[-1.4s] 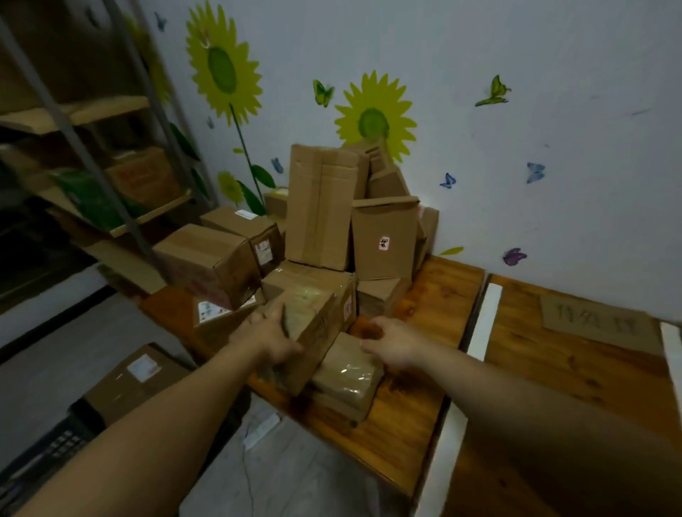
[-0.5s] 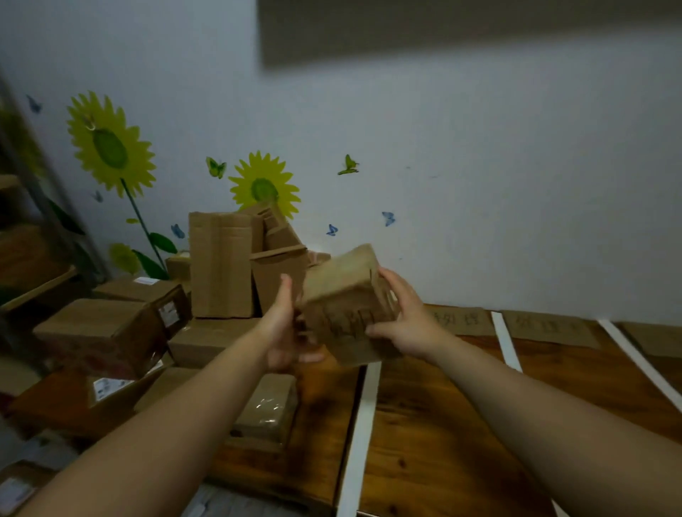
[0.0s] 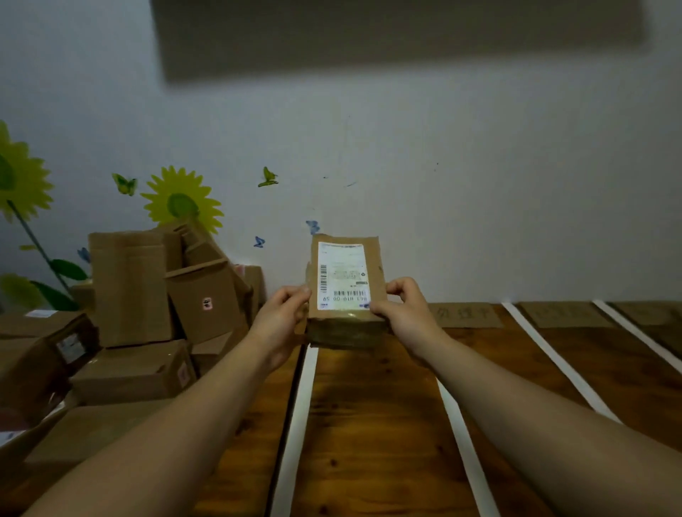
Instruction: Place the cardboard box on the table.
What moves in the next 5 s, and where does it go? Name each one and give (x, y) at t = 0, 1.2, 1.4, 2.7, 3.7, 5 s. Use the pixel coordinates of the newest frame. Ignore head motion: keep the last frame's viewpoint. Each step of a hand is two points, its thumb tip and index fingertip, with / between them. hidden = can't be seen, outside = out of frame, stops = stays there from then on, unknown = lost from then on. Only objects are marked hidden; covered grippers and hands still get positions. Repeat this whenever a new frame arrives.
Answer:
small taped cardboard box with handwriting: (346, 290) (342, 350) (345, 350) (336, 342) hidden (335, 345)
flat cardboard mailer box: (206, 302) (206, 302) (206, 302) (206, 302) (203, 298) (222, 307)
left hand: (307, 287)/(317, 294) (321, 351)/(321, 335) (323, 347)/(320, 331) (331, 359)/(321, 326) (173, 269)/(161, 266) (167, 337)/(166, 302)
right hand: (366, 297)/(379, 291) (367, 347)/(375, 351) (362, 359)/(390, 341) (334, 361)/(354, 334) (193, 277)/(216, 252) (223, 338)/(244, 296)

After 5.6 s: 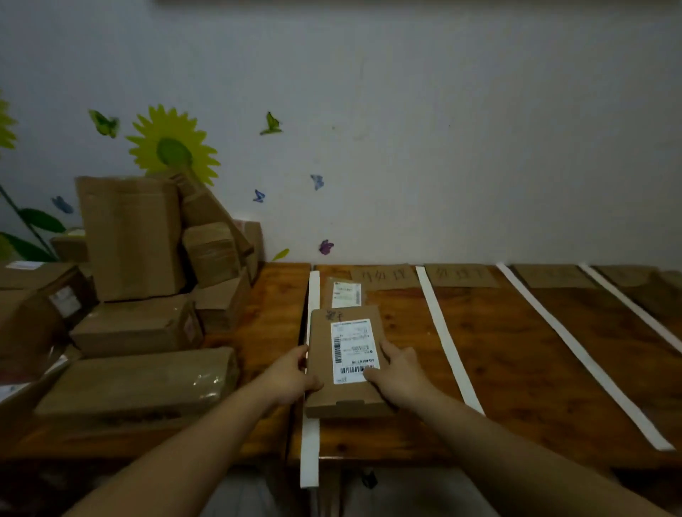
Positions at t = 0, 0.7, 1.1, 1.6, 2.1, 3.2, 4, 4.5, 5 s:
flat cardboard mailer box: (347, 359) (352, 385) stops
large cardboard box with red-edged sticker: (132, 238) (132, 238) (132, 238) (132, 238) (141, 247) (117, 317) (136, 270) (548, 321) outside
left hand: (324, 385)/(312, 343) (338, 430)/(331, 382) (260, 373)/(247, 335) (86, 326)/(64, 298) (85, 225)/(69, 209) (21, 312)/(39, 327) outside (414, 487)/(406, 365) outside
right hand: (363, 370)/(371, 338) (364, 426)/(368, 387) (295, 375)/(308, 349) (167, 324)/(192, 298) (134, 216)/(159, 198) (91, 297)/(111, 311) (42, 432)/(111, 369) outside outside

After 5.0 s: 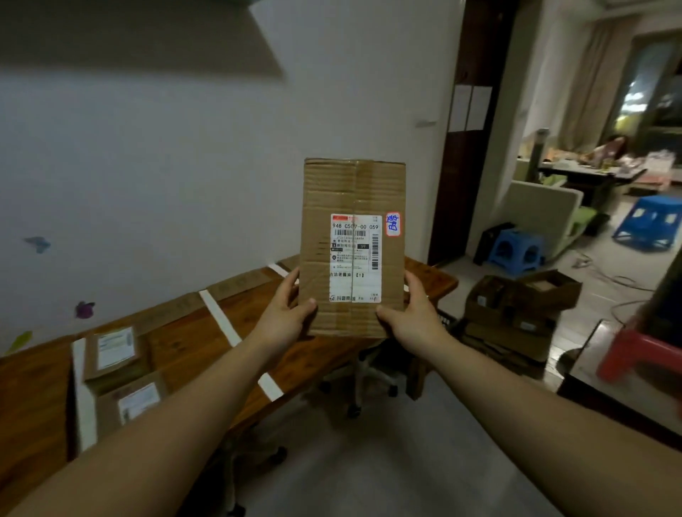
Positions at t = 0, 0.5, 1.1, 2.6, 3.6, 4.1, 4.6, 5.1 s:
large cardboard box with red-edged sticker: (353, 248) (378, 235) (366, 267) (334, 268) hidden hidden hidden hidden
left hand: (315, 298)/(302, 262) (356, 260)/(345, 244) (363, 270)/(352, 269) (316, 262)/(297, 263) outside outside outside outside
right hand: (373, 306)/(393, 266) (387, 251)/(404, 234) (385, 255)/(385, 250) (335, 253)/(329, 245) outside outside outside outside

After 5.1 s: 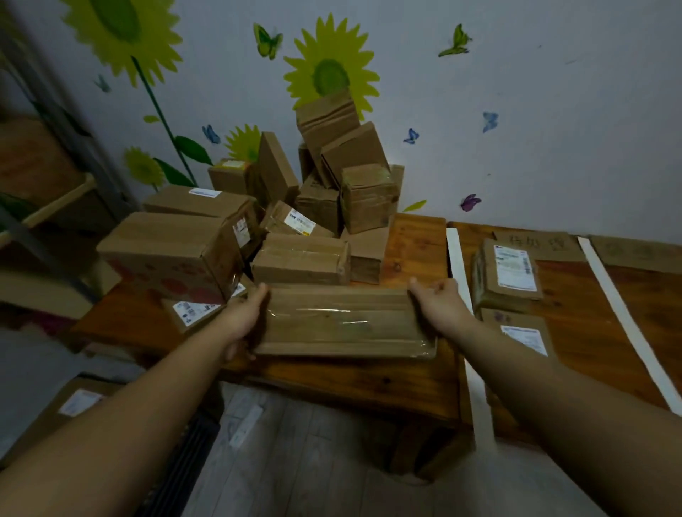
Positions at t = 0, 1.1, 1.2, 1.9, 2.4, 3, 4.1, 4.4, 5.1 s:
long taped cardboard box: (343, 322) (413, 298) (431, 304) outside hidden outside outside outside outside
left hand: (267, 283)/(258, 297) (272, 317)/(271, 270) (282, 320)/(281, 271) outside outside outside outside outside outside
right hand: (410, 277)/(429, 283) (569, 365)/(589, 313) (602, 377)/(627, 326) unknown

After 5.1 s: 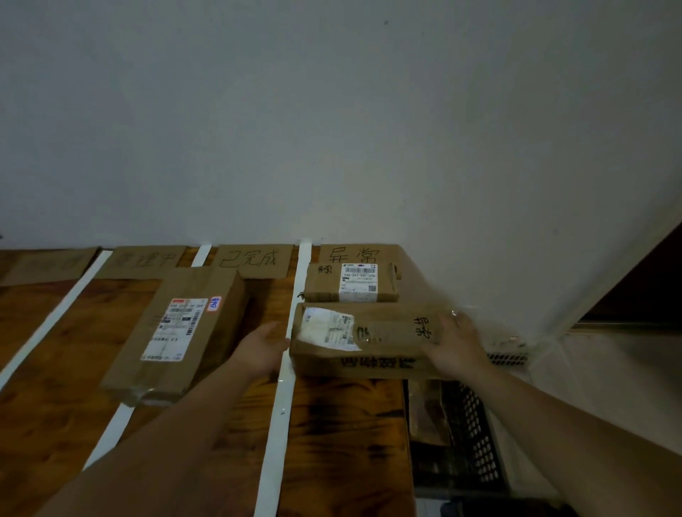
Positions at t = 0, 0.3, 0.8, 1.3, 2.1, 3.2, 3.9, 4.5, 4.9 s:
left hand: (288, 338)/(280, 319) (207, 333)/(196, 306) outside outside outside outside outside outside outside
right hand: (416, 340)/(434, 311) (295, 304)/(313, 265) outside outside outside outside outside outside outside

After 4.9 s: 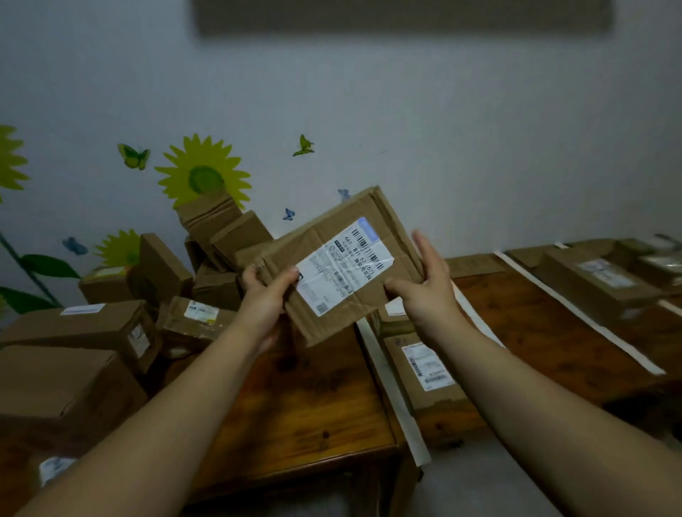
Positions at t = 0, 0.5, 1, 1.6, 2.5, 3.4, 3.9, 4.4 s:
cardboard box with white and purple label: (339, 267) (429, 280) (480, 280) (449, 300) (425, 320) (426, 292) (426, 292) hidden
cardboard box with red print: (59, 400) (59, 400) (59, 400) (59, 400) (59, 400) (59, 400) (59, 400) (77, 398)
left hand: (293, 267)/(264, 257) (388, 323)/(365, 299) (506, 313)/(489, 302) (467, 306)/(457, 290) (455, 300)/(433, 282) (348, 282)/(319, 262) (112, 354)/(66, 332) (22, 373)/outside
right hand: (383, 283)/(412, 229) (445, 311)/(464, 276) (552, 298)/(559, 268) (494, 296)/(493, 272) (475, 305)/(472, 281) (386, 270)/(379, 257) (224, 308)/(226, 286) (79, 356)/(109, 342)

